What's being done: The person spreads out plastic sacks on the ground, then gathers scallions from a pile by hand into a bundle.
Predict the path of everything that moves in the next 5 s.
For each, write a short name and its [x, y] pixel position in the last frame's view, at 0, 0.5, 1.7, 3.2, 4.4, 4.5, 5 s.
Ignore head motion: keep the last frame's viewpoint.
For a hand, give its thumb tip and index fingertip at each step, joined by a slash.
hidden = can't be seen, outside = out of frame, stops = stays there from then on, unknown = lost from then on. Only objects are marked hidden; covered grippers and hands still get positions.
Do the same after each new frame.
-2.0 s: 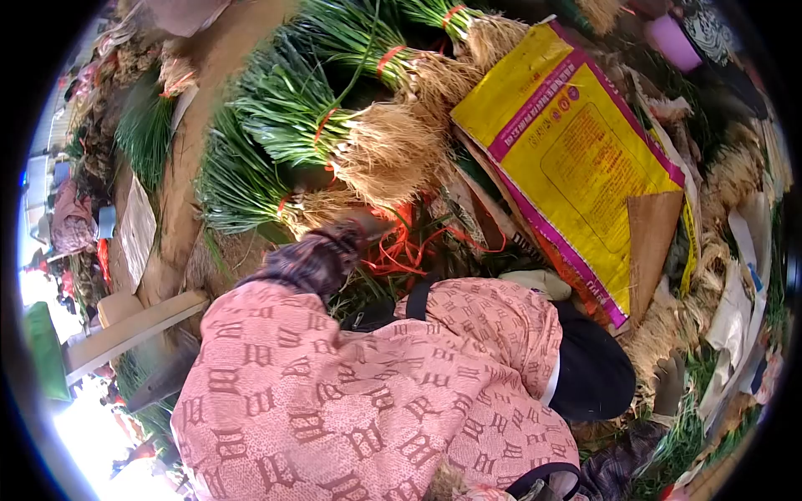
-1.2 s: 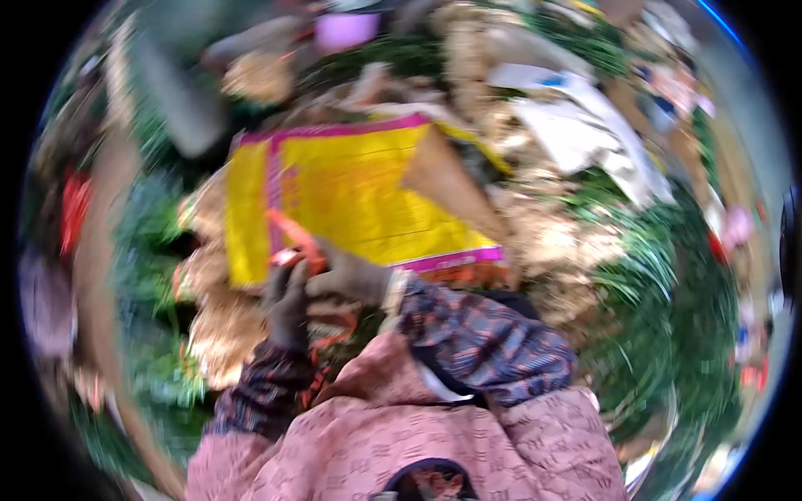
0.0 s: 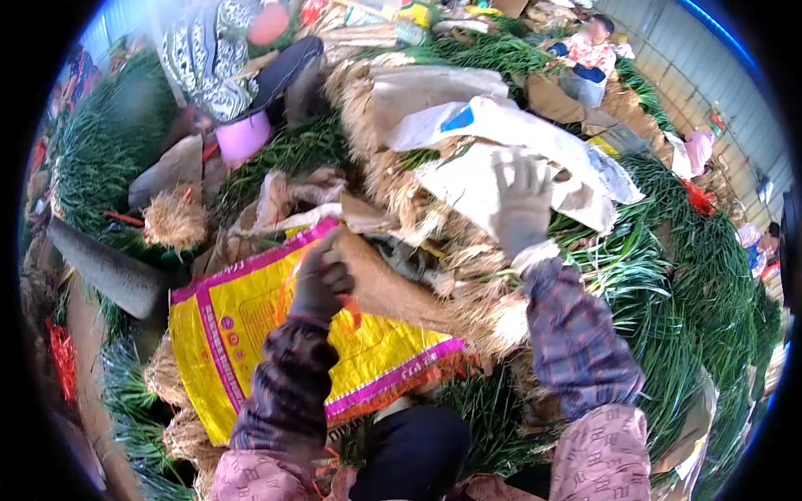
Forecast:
red plastic tying strip: [345, 301] [428, 232] [263, 323] [168, 417] [179, 483] [166, 473] [244, 380]
white sack with blue print: [504, 129] [523, 114] [466, 168] [468, 211] [266, 354] [285, 348] [279, 344]
crumpled off-white sack: [474, 188] [508, 181] [273, 325] [289, 362] [377, 227] stops
left hand: [328, 245]/[345, 233] [440, 180]/[441, 190] [308, 319]/[293, 302] [198, 375]/[210, 375] [126, 450]/[130, 442] [128, 461]/[130, 453] [276, 379]/[261, 369]
right hand: [494, 210]/[500, 154] [621, 144]/[621, 143] [626, 138]/[621, 121] [671, 127]/[666, 103] [374, 386]/[372, 383] [379, 387]/[377, 384] [397, 306]/[408, 267]

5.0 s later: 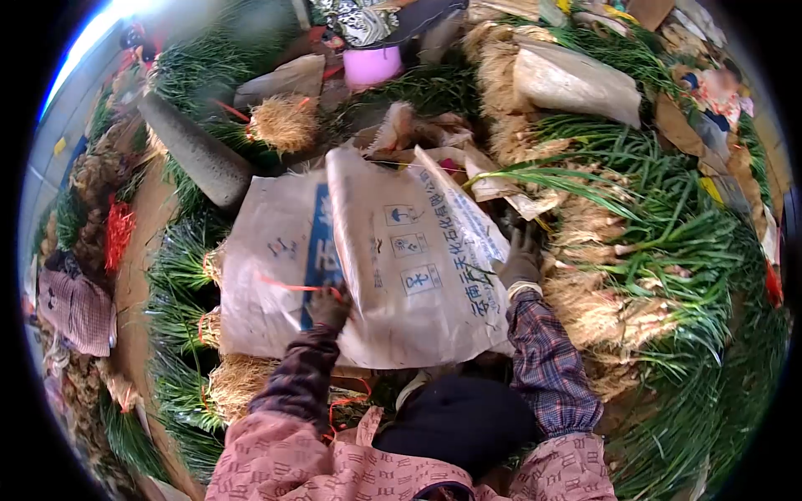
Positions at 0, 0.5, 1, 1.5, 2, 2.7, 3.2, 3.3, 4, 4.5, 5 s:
red plastic tying strip: [311, 288] [332, 283] [394, 278] [380, 292] [298, 297] stops
white sack with blue print: [363, 263] [388, 267] [393, 235] [389, 265] [376, 246] stops
single long scallion: [541, 175] [541, 175] [541, 175] [541, 175] [541, 175] [541, 175] [708, 241] [697, 267] [720, 358] [684, 413] [684, 413]
bunch of scallions: [658, 313] [658, 313] [658, 313] [658, 313] [658, 313] [658, 313] [658, 313] [673, 305] [678, 349] [646, 389] [646, 389]
left hand: [344, 297]/[332, 283] [349, 306]/[346, 296] [390, 290]/[400, 292] [337, 289]/[333, 264] [339, 298]/[340, 265] [526, 169]/[515, 157] [741, 210]/[721, 202] [717, 237]/[688, 208] [731, 353]/[723, 319] [672, 380]/[664, 361] [652, 226]/[629, 174]
right hand: [494, 265]/[516, 230] [544, 261]/[556, 248] [411, 303]/[398, 280] [470, 275]/[460, 258] [509, 307]/[507, 269] [611, 406]/[613, 390] [682, 353]/[668, 347] [675, 334]/[659, 329] [718, 368]/[708, 357] [684, 456]/[694, 458] [675, 278]/[660, 275]

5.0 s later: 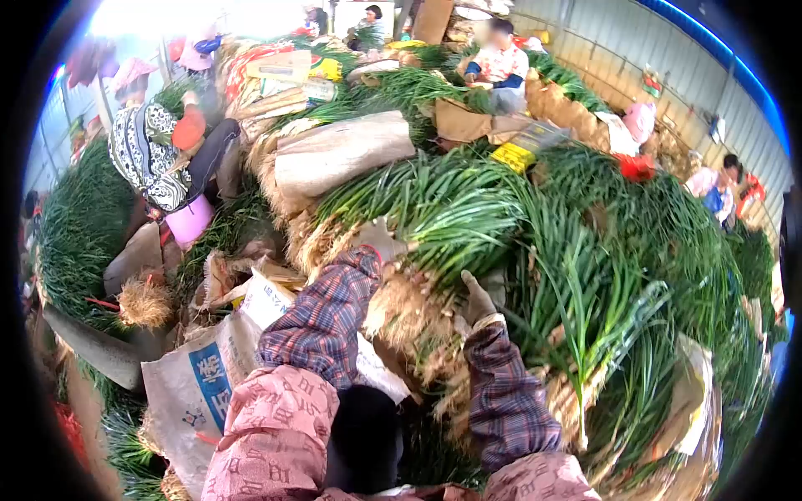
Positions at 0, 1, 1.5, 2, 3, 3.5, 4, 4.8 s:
large bunch of scallions: [432, 250] [545, 286] [542, 339] stops
small handful of scallions: hidden hidden hidden hidden [516, 313] [641, 380] [623, 436] [623, 436]
small handful of scallions: hidden hidden hidden hidden hidden hidden [484, 243] [468, 298]
left hand: [415, 246]/[377, 217] [511, 288]/[500, 275] [419, 264]/[405, 248] [540, 372]/[526, 321] [487, 319]/[485, 318] [629, 390]/[608, 355] [492, 262]/[480, 262] [520, 450]/[518, 440]
right hand: [467, 269]/[460, 273] [580, 301]/[570, 298] [601, 351]/[588, 350] [571, 391]/[571, 368] [576, 390]/[575, 388] [625, 380]/[627, 369] [627, 418]/[620, 433] [633, 382]/[625, 384]

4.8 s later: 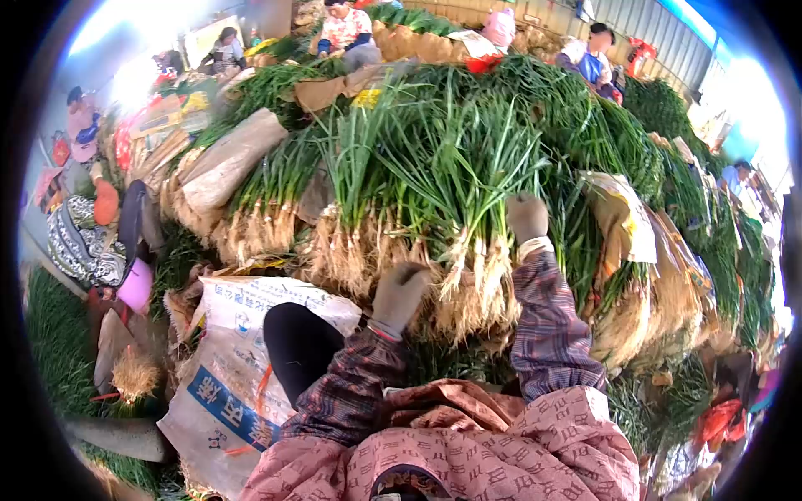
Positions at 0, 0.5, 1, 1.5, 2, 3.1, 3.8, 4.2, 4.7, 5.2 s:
bundle of cleaned scallions: hidden [454, 209] [461, 258] [467, 263] [432, 230] [464, 270] [462, 275] [440, 247] [435, 241] [433, 259]
left hand: [427, 275]/[427, 274] [443, 229]/[440, 235] [450, 315]/[458, 322] [451, 310]/[444, 310] [430, 258]/[431, 271] [450, 290]/[468, 297] [446, 295]/[455, 309] [426, 280]/[435, 286] [452, 268]/[458, 262] [458, 286]/[457, 284]
right hand: [510, 197]/[508, 204] [486, 271]/[477, 273] [468, 251]/[462, 258] [459, 273]/[472, 285] [499, 327]/[499, 331] [474, 250]/[455, 258] [534, 289]/[535, 281] [487, 265]/[491, 268] [491, 234]/[484, 237] [488, 255]/[474, 264]

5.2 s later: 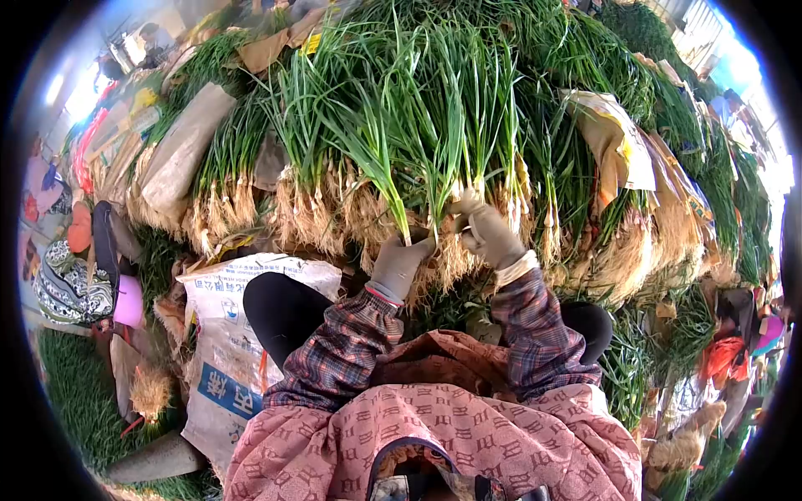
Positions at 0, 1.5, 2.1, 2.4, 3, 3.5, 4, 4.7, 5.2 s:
bundle of cleaned scallions: [399, 213] [407, 194] [399, 203] [391, 205] [355, 198] [426, 172] [423, 198] [413, 210] [398, 212]
left hand: [432, 241]/[432, 237] [427, 213]/[435, 212] [417, 221]/[420, 219] [416, 232]/[415, 223] [369, 232]/[368, 228] [445, 198]/[457, 207] [442, 221]/[453, 222] [423, 233]/[437, 238] [410, 239]/[409, 255]
right hand: [462, 201]/[449, 212] [447, 188]/[432, 188] [420, 237]/[417, 234] [466, 206]/[456, 203] [492, 227]/[484, 229] [509, 161]/[517, 165] [435, 197]/[446, 197] [509, 172]/[498, 178] [471, 219]/[472, 234]

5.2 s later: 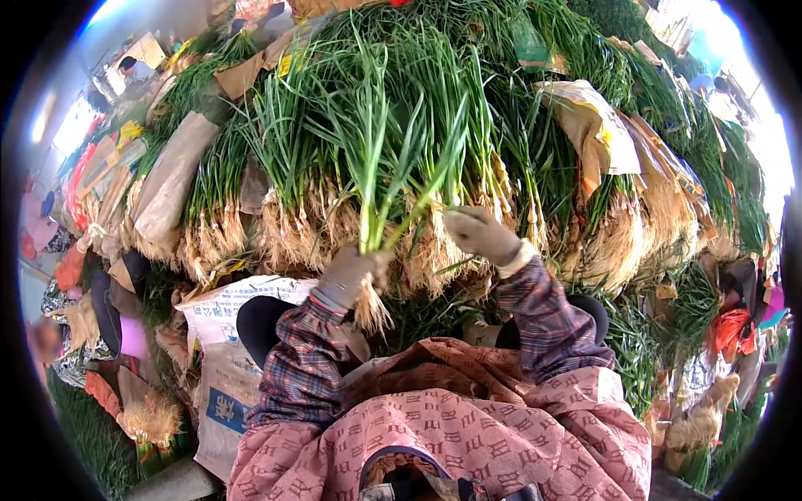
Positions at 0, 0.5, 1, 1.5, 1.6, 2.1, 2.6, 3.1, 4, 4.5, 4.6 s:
bundle of cleaned scallions: [372, 225] [364, 185] [397, 207] [392, 205] [395, 204] [398, 207] [339, 200] [376, 215] [380, 205] [380, 222] [378, 226]
left hand: [386, 251]/[387, 267] [384, 197]/[393, 200] [411, 226]/[427, 233] [409, 233]/[417, 227] [411, 222]/[427, 223] [406, 230]/[427, 239] [339, 211]/[360, 231] [399, 241]/[399, 243] [405, 213]/[426, 221] [404, 240]/[414, 248] [402, 246]/[410, 254]
right hand: [446, 225]/[450, 239] [456, 199]/[464, 203] [440, 192]/[428, 232] [483, 171]/[494, 169] [477, 175]/[484, 178] [439, 183]/[432, 195] [471, 253]/[472, 255] [401, 187]/[406, 189] [453, 205]/[463, 210] [418, 189]/[422, 191] [429, 198]/[436, 202]

